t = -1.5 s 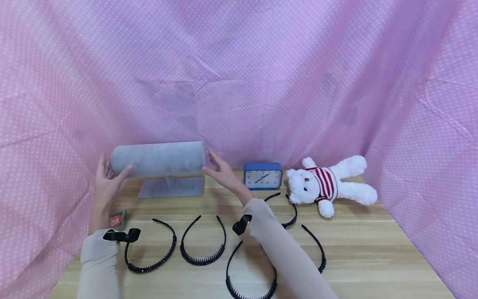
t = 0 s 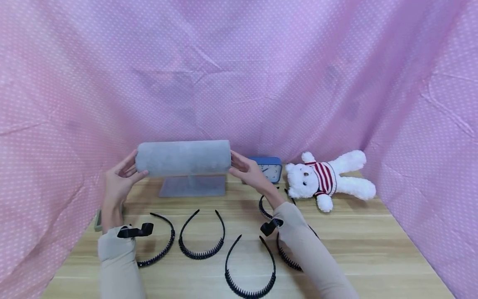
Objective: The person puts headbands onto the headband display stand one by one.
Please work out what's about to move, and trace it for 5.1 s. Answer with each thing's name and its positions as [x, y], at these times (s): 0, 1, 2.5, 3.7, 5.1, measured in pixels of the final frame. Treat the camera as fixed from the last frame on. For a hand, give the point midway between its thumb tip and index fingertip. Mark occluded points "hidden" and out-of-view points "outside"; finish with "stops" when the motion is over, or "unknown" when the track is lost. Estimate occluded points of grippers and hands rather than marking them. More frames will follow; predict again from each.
black toothed headband: [201, 253] [201, 253] [201, 253] [200, 252] [210, 228]
left hand: [137, 163] [146, 166] [150, 162] stops
right hand: [227, 160] [237, 166] [223, 207] [212, 251] [225, 231]

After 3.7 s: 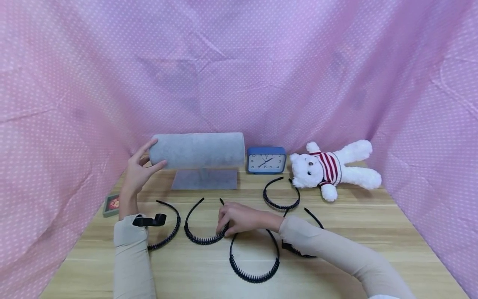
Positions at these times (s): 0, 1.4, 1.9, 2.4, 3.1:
black toothed headband: [205, 239] [215, 216] [230, 201] [251, 177] [267, 156]
right hand: [217, 238] [230, 219] [245, 205] [266, 184] [286, 166]

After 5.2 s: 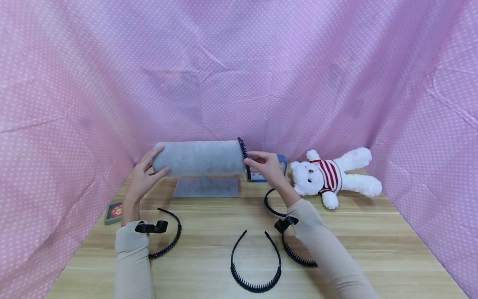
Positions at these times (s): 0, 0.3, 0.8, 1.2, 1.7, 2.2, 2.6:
black toothed headband: [243, 150] [244, 151] [244, 152] [243, 151] [242, 153] [238, 154] [229, 155]
right hand: [244, 157] [243, 158] [242, 149] [240, 149] [236, 150] [232, 151] [221, 153]

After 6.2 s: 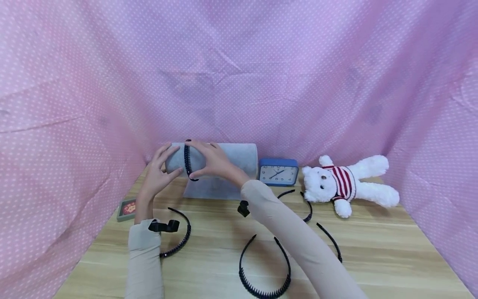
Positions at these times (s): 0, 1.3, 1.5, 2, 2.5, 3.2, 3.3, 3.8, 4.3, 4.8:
black toothed headband: [264, 293] [264, 293] [264, 293] [262, 288] [252, 275] [248, 266] [247, 266] [247, 265] [247, 255] [247, 234]
right hand: [184, 160] [272, 257] [281, 267] [280, 273] [272, 263] [267, 260] [266, 261] [264, 263] [262, 255] [263, 238]

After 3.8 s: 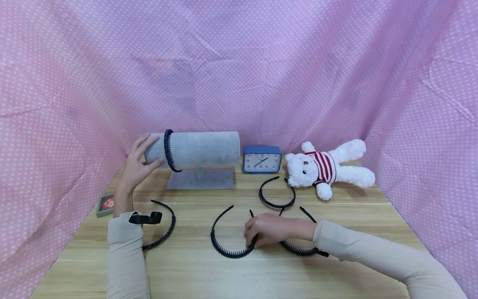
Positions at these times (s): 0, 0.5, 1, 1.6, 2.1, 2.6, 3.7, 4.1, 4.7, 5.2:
black toothed headband: [232, 253] [231, 243] [231, 223] [240, 196] [251, 171] [261, 153] [251, 135] [246, 137] [240, 141] [238, 142]
right hand: [249, 251] [247, 243] [247, 226] [254, 201] [267, 179] [278, 162] [259, 144] [250, 146] [242, 148] [238, 151]

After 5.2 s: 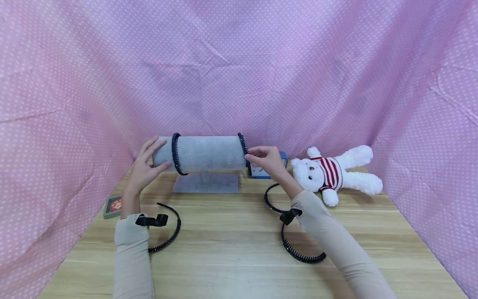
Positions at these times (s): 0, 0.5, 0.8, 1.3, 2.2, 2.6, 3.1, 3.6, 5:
black toothed headband: [244, 146] [244, 147] [244, 148] [244, 148] [242, 149] [237, 149] [231, 149] [226, 150] [208, 151]
right hand: [244, 155] [243, 148] [242, 144] [241, 138] [237, 143] [232, 146] [225, 147] [220, 147] [201, 145]

